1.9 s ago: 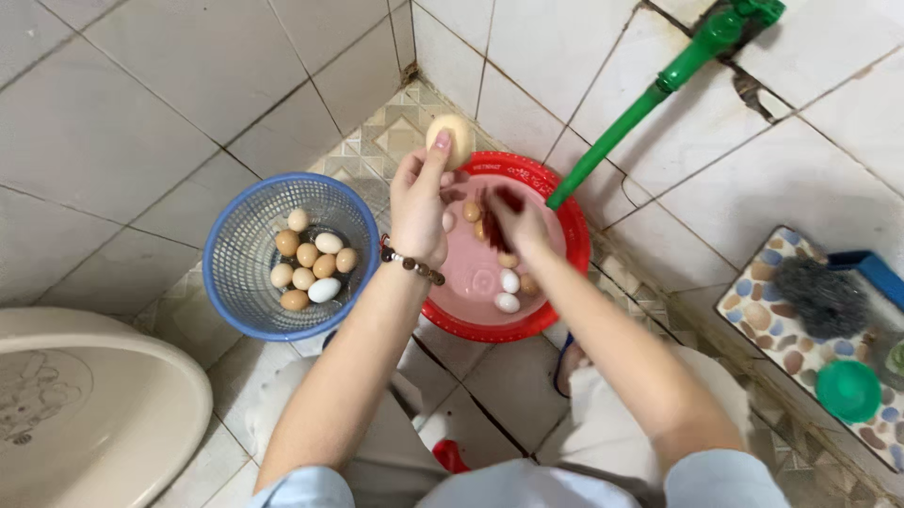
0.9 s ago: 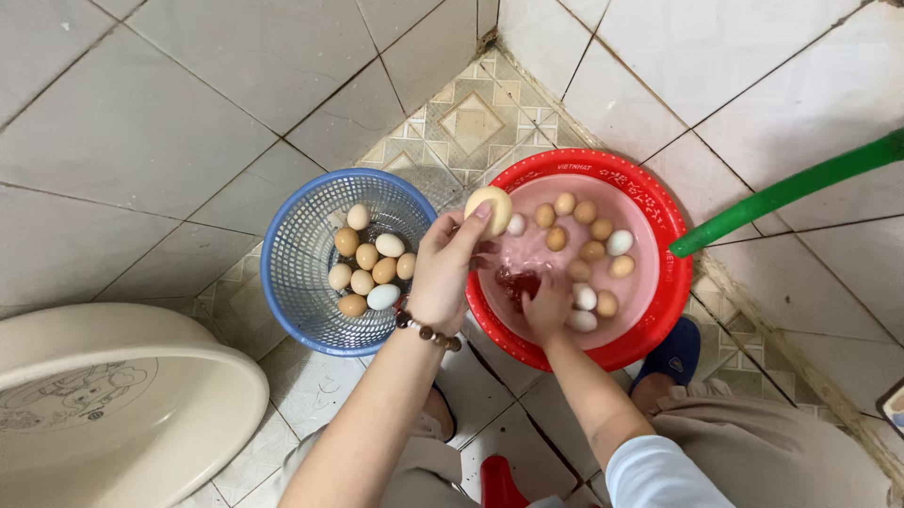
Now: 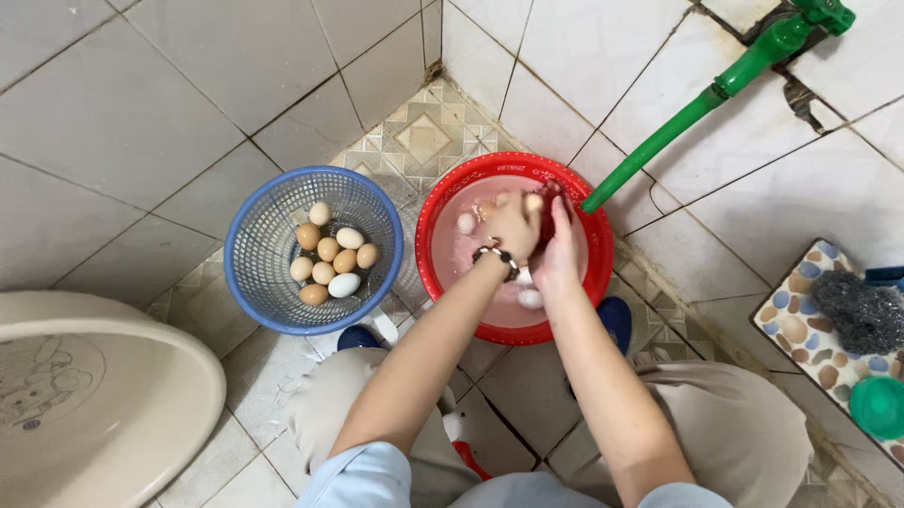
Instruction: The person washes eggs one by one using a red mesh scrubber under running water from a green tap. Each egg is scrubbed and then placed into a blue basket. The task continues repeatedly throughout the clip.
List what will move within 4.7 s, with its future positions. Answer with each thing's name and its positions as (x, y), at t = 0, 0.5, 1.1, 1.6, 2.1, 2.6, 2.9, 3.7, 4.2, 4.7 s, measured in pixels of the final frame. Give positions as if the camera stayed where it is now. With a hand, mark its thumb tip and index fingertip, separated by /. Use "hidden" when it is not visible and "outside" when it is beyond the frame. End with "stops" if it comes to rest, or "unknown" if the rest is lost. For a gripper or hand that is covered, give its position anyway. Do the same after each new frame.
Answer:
red mesh scrubber: (547, 212) (544, 211) (512, 248) (510, 255) (518, 256) (495, 285) (487, 285) (503, 260) (531, 222) (523, 213)
pale beige egg: (531, 205) hidden hidden hidden hidden (373, 282) stops
white egg: (466, 223) (466, 223) (466, 223) (466, 223) (466, 223) (466, 223) (471, 221) (486, 215) (535, 203) (530, 194)
left hand: (535, 207)/(521, 197) (544, 227)/(532, 222) (369, 243)/(356, 238) (379, 278)/(374, 277) (375, 233)/(369, 232) (461, 246)/(460, 233) (458, 260)/(466, 240) (489, 215)/(482, 213) (528, 213)/(527, 186) (524, 215)/(528, 177)
right hand: (562, 201)/(552, 191) (557, 207)/(536, 209) (535, 223)/(517, 219) (533, 231)/(516, 228) (546, 235)/(524, 230) (520, 288)/(527, 285) (482, 320)/(480, 285) (529, 252)/(519, 247) (545, 188)/(543, 190) (543, 176)/(536, 184)

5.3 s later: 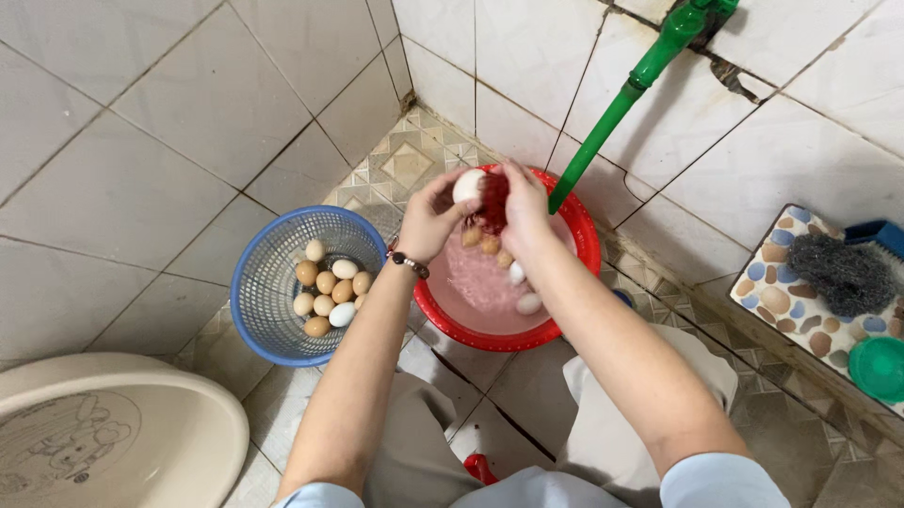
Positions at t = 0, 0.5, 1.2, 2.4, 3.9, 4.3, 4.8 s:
red mesh scrubber: (493, 200) (507, 208) (505, 209) (522, 234) (513, 219) (503, 206) (473, 304)
white egg: (470, 188) (492, 220) (486, 204) (507, 222) (497, 218) (467, 196) (450, 187)
left hand: (476, 207)/(474, 171) (493, 235)/(494, 198) (495, 224)/(488, 186) (515, 238)/(504, 202) (504, 236)/(490, 201) (476, 201)/(460, 186) (460, 197)/(447, 180)
right hand: (506, 162)/(498, 169) (499, 161)/(496, 178) (502, 163)/(498, 174) (510, 177)/(503, 185) (512, 179)/(502, 190) (523, 176)/(514, 171) (480, 275)/(481, 269)

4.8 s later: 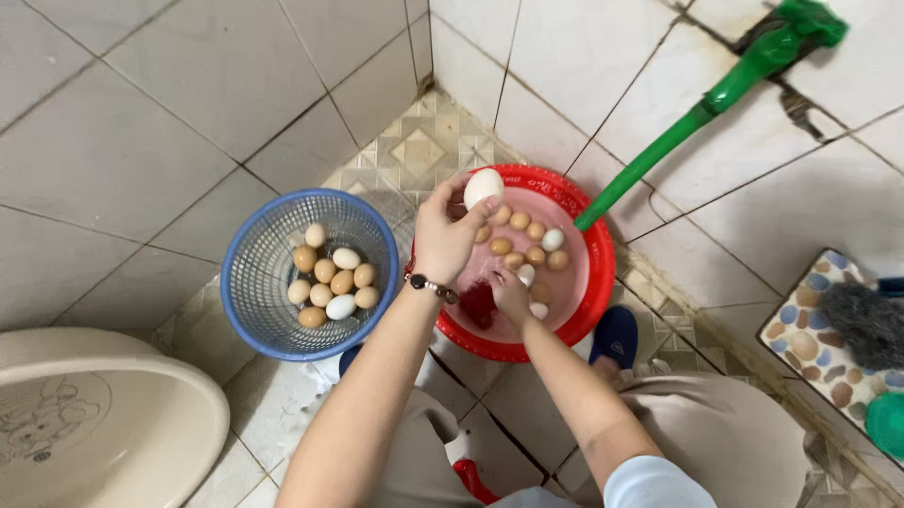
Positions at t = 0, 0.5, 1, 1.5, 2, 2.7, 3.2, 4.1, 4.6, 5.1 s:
red mesh scrubber: (477, 303) (466, 312) (503, 227) (544, 193) (549, 177) (555, 178) (553, 173) (549, 185) (552, 172) (553, 167)
white egg: (483, 190) (456, 209) (476, 179) (509, 195) (509, 192) (515, 193) (514, 204) (508, 197) (513, 207) (519, 210)
left hand: (492, 201)/(478, 180) (467, 220)/(449, 196) (480, 188)/(469, 168) (510, 204)/(505, 175) (520, 209)/(516, 176) (519, 212)/(518, 178) (516, 223)/(515, 181) (519, 224)/(522, 171) (523, 228)/(520, 182) (526, 230)/(520, 185)
right hand: (488, 275)/(490, 267) (470, 320)/(469, 299) (522, 203)/(505, 210) (519, 173)/(524, 162) (534, 160)/(537, 167) (531, 162)/(533, 171) (525, 164)/(529, 175) (533, 168)/(534, 172) (530, 159)/(531, 166) (528, 157)/(533, 167)

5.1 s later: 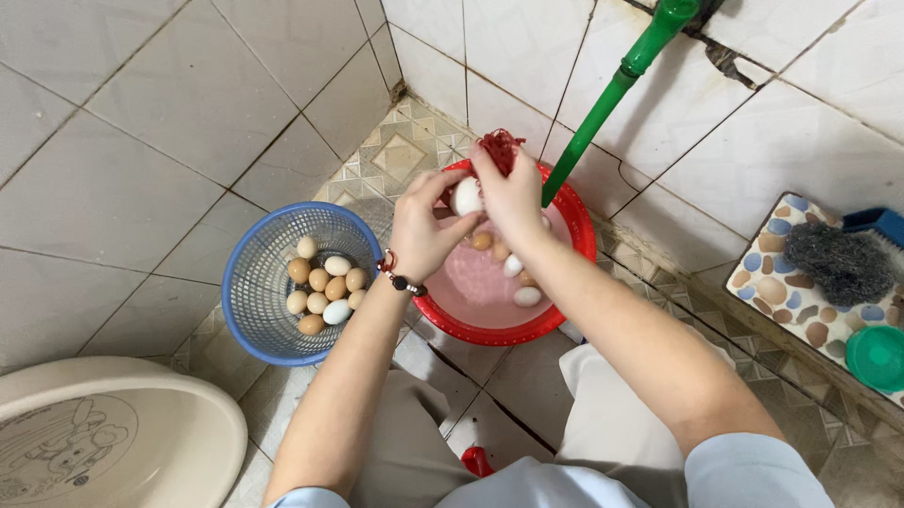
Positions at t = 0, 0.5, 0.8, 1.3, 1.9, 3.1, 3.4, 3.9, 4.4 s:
red mesh scrubber: (499, 152) (500, 149) (493, 156) (489, 168) (524, 151) (525, 158) (515, 170) (519, 156) (519, 160)
white egg: (469, 196) (470, 195) (471, 200) (468, 198) (482, 178) (489, 176) (473, 175) (488, 192) (494, 185)
left hand: (479, 215)/(466, 172) (480, 215)/(467, 170) (481, 220)/(471, 172) (480, 215)/(467, 165) (484, 204)/(461, 149) (492, 207)/(481, 148) (490, 198)/(463, 143) (495, 211)/(485, 161) (493, 216)/(482, 156)
right hand: (472, 145)/(480, 154) (473, 145)/(480, 148) (472, 153)/(482, 151) (474, 161)/(483, 153) (502, 135)/(499, 143) (521, 130)/(509, 141) (528, 142)/(510, 140) (505, 137)/(499, 137) (534, 108)/(502, 133)

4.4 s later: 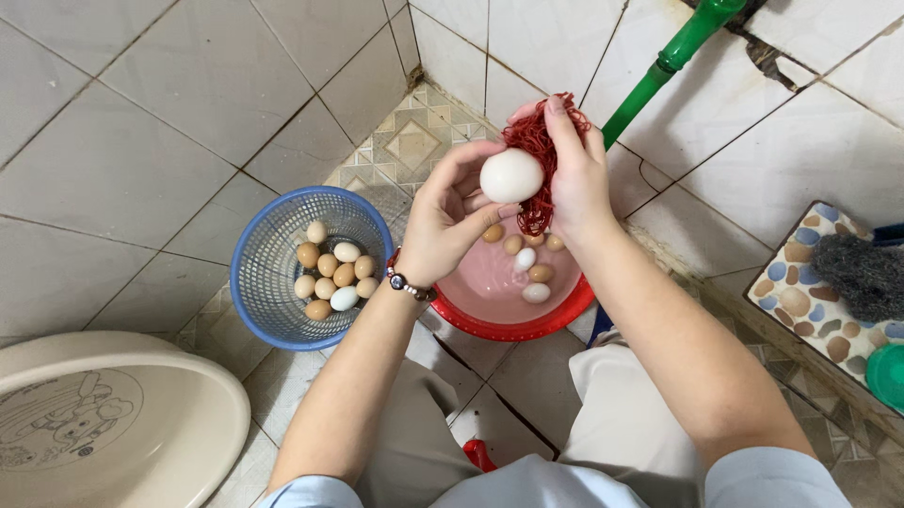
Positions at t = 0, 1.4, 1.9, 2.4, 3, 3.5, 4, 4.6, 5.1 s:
red mesh scrubber: (538, 152) (523, 167) (516, 166) (497, 219) (436, 230) (490, 200) (552, 199) (558, 208) (556, 215)
white egg: (511, 176) (494, 178) (498, 191) (279, 170) (363, 238) (358, 240) stops
light brown egg: hidden hidden hidden (467, 220) (467, 220) (467, 220) (467, 219) (467, 239) (457, 247)
left hand: (509, 208)/(501, 146) (482, 167)/(483, 175) (481, 166)/(511, 186) (272, 181)/(285, 181) (370, 248)/(350, 233) (383, 217)/(369, 199) (463, 219)/(461, 213) (472, 251)/(467, 229) (474, 249)/(451, 234)
right hand: (557, 99)/(522, 123) (542, 118)/(521, 134) (512, 143)/(514, 141) (491, 182)/(497, 177) (438, 221)/(445, 216) (485, 181)/(497, 178) (547, 183)/(548, 178) (552, 197)/(551, 193) (553, 200)/(553, 194)

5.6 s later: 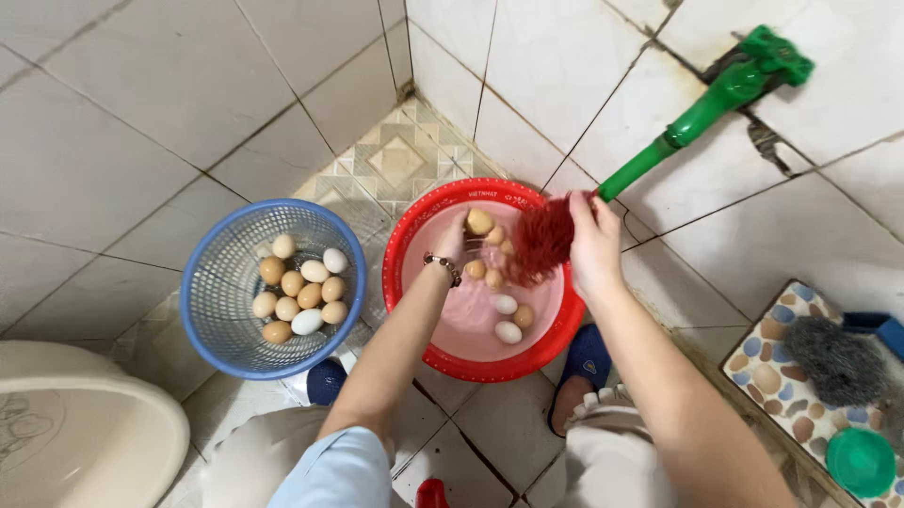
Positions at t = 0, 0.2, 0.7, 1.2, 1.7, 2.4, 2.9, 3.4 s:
red mesh scrubber: (544, 236) (539, 204) (493, 228) (511, 205) (468, 308) (484, 341) stops
light brown egg: (480, 222) (490, 203) (484, 211) (476, 222) (418, 277) (477, 272) (448, 295) (448, 295)
green tap handle: (777, 55) (777, 55) (777, 55) (777, 55) (777, 55) (714, 71) (715, 60) (715, 60)
left hand: (466, 206)/(486, 221) (478, 195)/(494, 201) (462, 220)/(476, 209) (464, 215)/(480, 206) (421, 262)/(411, 271) (477, 273)/(462, 265) (517, 256)/(518, 260) (483, 243)/(499, 249)
right hand: (575, 194)/(560, 199) (585, 177)/(572, 173) (474, 201)/(490, 195) (491, 189)/(495, 188) (459, 296)/(481, 281) (694, 56)/(715, 64) (627, 221)/(623, 213) (531, 247)/(524, 245)

